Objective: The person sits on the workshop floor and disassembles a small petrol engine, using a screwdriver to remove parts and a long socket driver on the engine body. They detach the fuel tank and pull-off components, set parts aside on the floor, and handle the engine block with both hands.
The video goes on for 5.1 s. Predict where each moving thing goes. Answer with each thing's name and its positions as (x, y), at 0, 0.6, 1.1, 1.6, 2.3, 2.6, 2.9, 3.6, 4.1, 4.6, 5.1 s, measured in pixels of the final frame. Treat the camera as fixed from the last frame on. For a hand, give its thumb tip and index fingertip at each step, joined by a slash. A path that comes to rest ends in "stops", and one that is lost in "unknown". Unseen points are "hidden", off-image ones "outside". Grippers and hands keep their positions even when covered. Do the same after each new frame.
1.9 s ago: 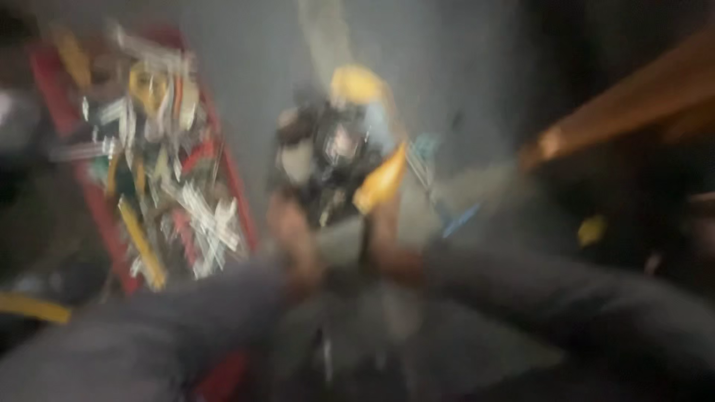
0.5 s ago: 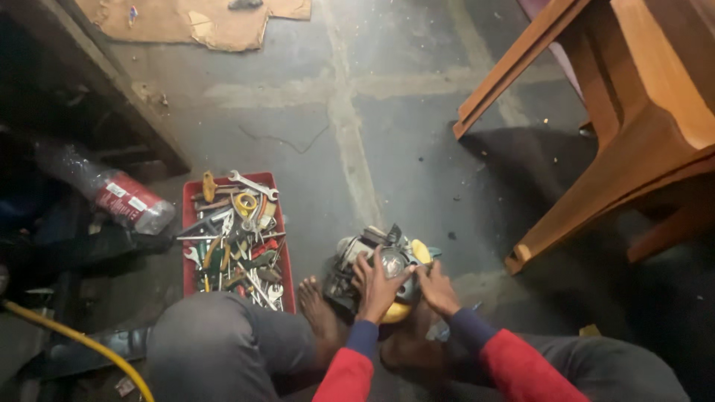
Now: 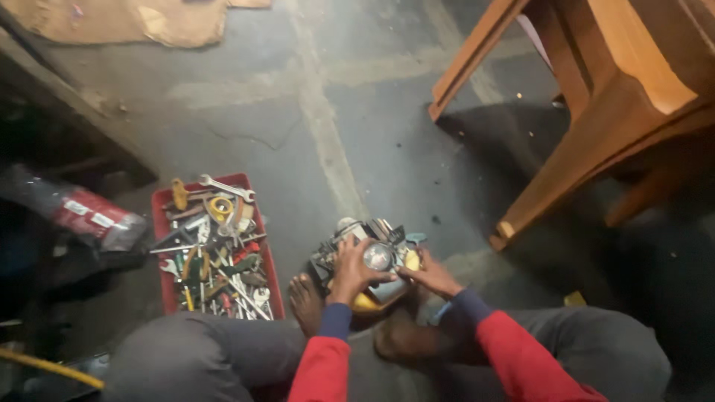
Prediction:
grey recoil starter cover: (380, 266) (369, 290) stops
yellow plastic fuel tank: (369, 301) (322, 299) (323, 300) (326, 301) (324, 302) stops
teal T-handle screwdriver: (417, 239) (416, 241) (415, 247) (410, 227) (401, 275) (402, 288) hidden hidden hidden hidden hidden
left hand: (395, 280)/(376, 242) (380, 316)/(368, 265) (393, 319)/(371, 272) (398, 312)/(366, 266) (399, 313)/(368, 266) (400, 316)/(368, 268) (398, 308)/(369, 266) (400, 299)/(370, 266) (379, 298)/(371, 266) (374, 297)/(369, 264) (383, 296)/(370, 268)
right hand: (397, 267)/(410, 242) (409, 267)/(411, 250) (414, 252)/(412, 230) (414, 240)/(409, 224) (408, 291)/(403, 271) (415, 312)/(405, 278) (412, 324)/(406, 314) (399, 334)/(399, 320) (396, 332)/(394, 323) (400, 332)/(404, 322) (401, 331)/(401, 325)

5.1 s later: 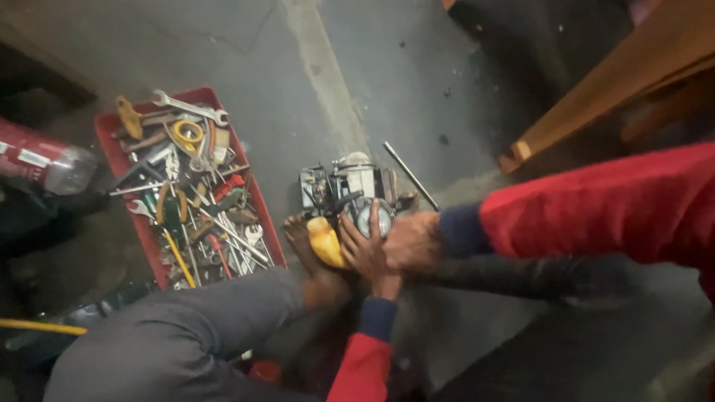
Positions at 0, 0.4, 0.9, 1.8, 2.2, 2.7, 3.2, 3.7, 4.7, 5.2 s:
small petrol engine block: (353, 192) (350, 190) (351, 190) (351, 179) stops
grey recoil starter cover: (372, 221) (369, 220) (370, 219) (363, 203) (363, 203) (363, 203) (363, 203) (363, 203) (363, 203) (370, 201)
yellow plastic fuel tank: (326, 245) (323, 243) (323, 243) (319, 219) stops
teal T-handle screwdriver: hidden hidden (406, 237) (399, 213) (378, 207) (352, 201) (343, 208) (366, 190) (394, 202) (399, 202)
left hand: (385, 226)/(371, 198) (382, 225)/(366, 197) (387, 223)/(366, 200) (381, 246)/(388, 222) (371, 229)/(372, 216) (365, 223)/(366, 211) (351, 223)/(357, 217) (375, 213)/(365, 204) (385, 214)/(385, 196) (374, 228)/(375, 207)
right hand: (405, 262)/(405, 256) (391, 262)/(387, 231) (383, 242)/(399, 225) (410, 245)/(403, 212) (399, 224)/(393, 189) (417, 185)/(411, 180) (412, 284)/(400, 257) (436, 326)/(418, 287) (411, 215)/(389, 180) (415, 208)/(384, 191)

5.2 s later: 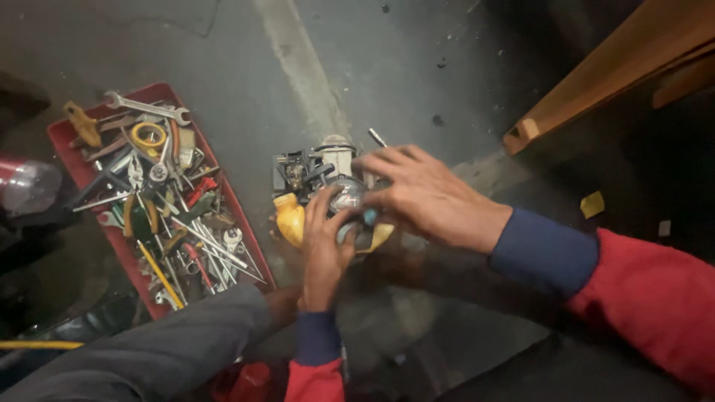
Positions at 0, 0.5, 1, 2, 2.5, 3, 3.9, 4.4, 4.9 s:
small petrol engine block: (332, 173) (332, 173) (332, 173) (333, 174) (333, 181) (333, 188) stops
grey recoil starter cover: (349, 202) (348, 203) (348, 202) (351, 202) (351, 216) (350, 228) (354, 224) (354, 221) (359, 224)
yellow plastic fuel tank: (290, 222) (290, 223) (291, 223) (296, 227) (294, 237) (298, 251) stops
teal T-handle screwdriver: (370, 214) (374, 190) (370, 189) (381, 184) (392, 148) (372, 178) (354, 189) hidden hidden
left hand: (355, 230)/(355, 208) (368, 233)/(359, 191) (370, 232)/(366, 217) (370, 230)/(364, 219) (375, 234)/(357, 207) (372, 227)/(341, 213) (379, 223)/(345, 211) (381, 223)/(331, 202) (387, 224)/(336, 204)
right hand: (388, 219)/(351, 204) (373, 203)/(366, 182) (371, 204)/(364, 183) (377, 191)/(388, 180) (385, 161)/(390, 147) (371, 194)/(368, 175) (358, 204)/(361, 193) (376, 225)/(384, 209) (395, 216)/(390, 210)

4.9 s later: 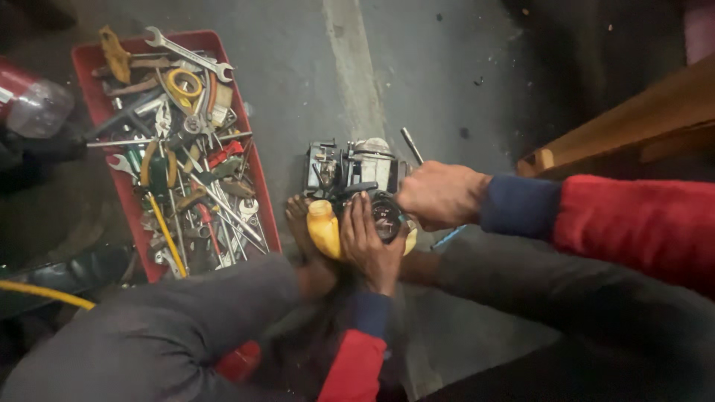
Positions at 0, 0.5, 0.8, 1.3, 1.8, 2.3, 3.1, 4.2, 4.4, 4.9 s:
small petrol engine block: (364, 179) (368, 175) (364, 170) (363, 175) (362, 175) (356, 176) (348, 180) stops
teal T-handle screwdriver: hidden hidden hidden (418, 179) (416, 184) (410, 174) (385, 190) (378, 186) (377, 186) (384, 173)
left hand: (407, 221)/(364, 193) (408, 223)/(367, 194) (408, 214)/(366, 188) (403, 217)/(365, 189) (399, 220)/(360, 190) (395, 212)/(353, 188) (390, 212)/(357, 189) (371, 200)/(377, 189) (368, 197)/(375, 181) (365, 195)/(376, 179)
right hand: (425, 215)/(420, 207) (432, 212)/(433, 207) (409, 200)/(407, 181) (399, 206)/(425, 194) (406, 210)/(412, 209) (397, 197)/(403, 206) (374, 206)/(386, 179) (388, 216)/(385, 202) (389, 194)/(394, 166) (392, 190)/(392, 161)

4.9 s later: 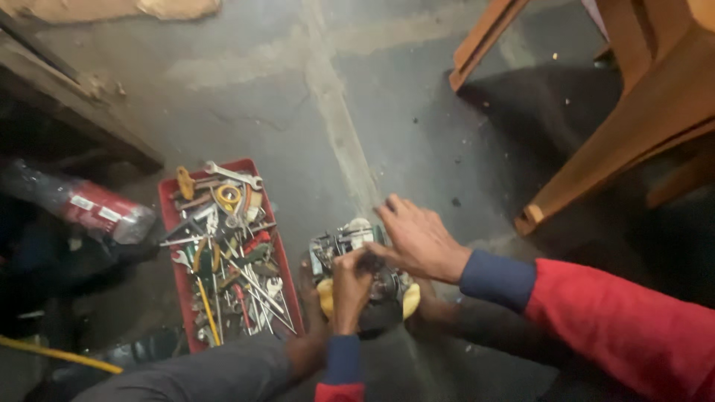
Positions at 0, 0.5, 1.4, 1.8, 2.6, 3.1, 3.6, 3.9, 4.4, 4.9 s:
teal T-handle screwdriver: (379, 240) (381, 239) (374, 256) (370, 254) (371, 249) (369, 247) hidden hidden hidden hidden
right hand: (382, 251)/(380, 228) (386, 256)/(385, 240) (388, 258)/(377, 242) (377, 240)/(379, 219) (374, 247)/(375, 225) (375, 242)/(369, 222) (377, 247)/(357, 234) (384, 247)/(373, 232) (382, 261)/(363, 241) (389, 251)/(367, 239)

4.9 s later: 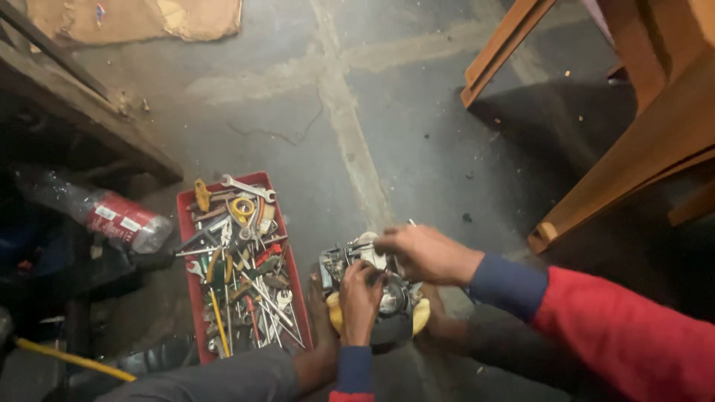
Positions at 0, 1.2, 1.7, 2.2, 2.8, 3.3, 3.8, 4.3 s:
grey recoil starter cover: (391, 306) (389, 275) (340, 199) (341, 212) stops
yellow plastic fuel tank: (336, 314) (336, 314) (336, 314) (336, 314) (358, 329) (386, 266) (324, 152) (326, 159)
teal T-handle screwdriver: hidden (457, 212) (502, 235) (496, 244) (479, 231) (492, 228) (494, 245) (489, 235)
left hand: (387, 274)/(379, 271) (386, 295)/(382, 240) (349, 207)/(320, 184) (339, 218)/(328, 198) (353, 305)/(341, 296) (358, 221)/(354, 227) (313, 160)/(302, 154) (313, 214)/(294, 216)
right hand: (398, 267)/(377, 254) (496, 247)/(453, 221) (542, 271)/(500, 237) (537, 274)/(493, 250) (512, 260)/(480, 236) (530, 265)/(493, 238) (547, 281)/(494, 252) (530, 269)/(490, 241)

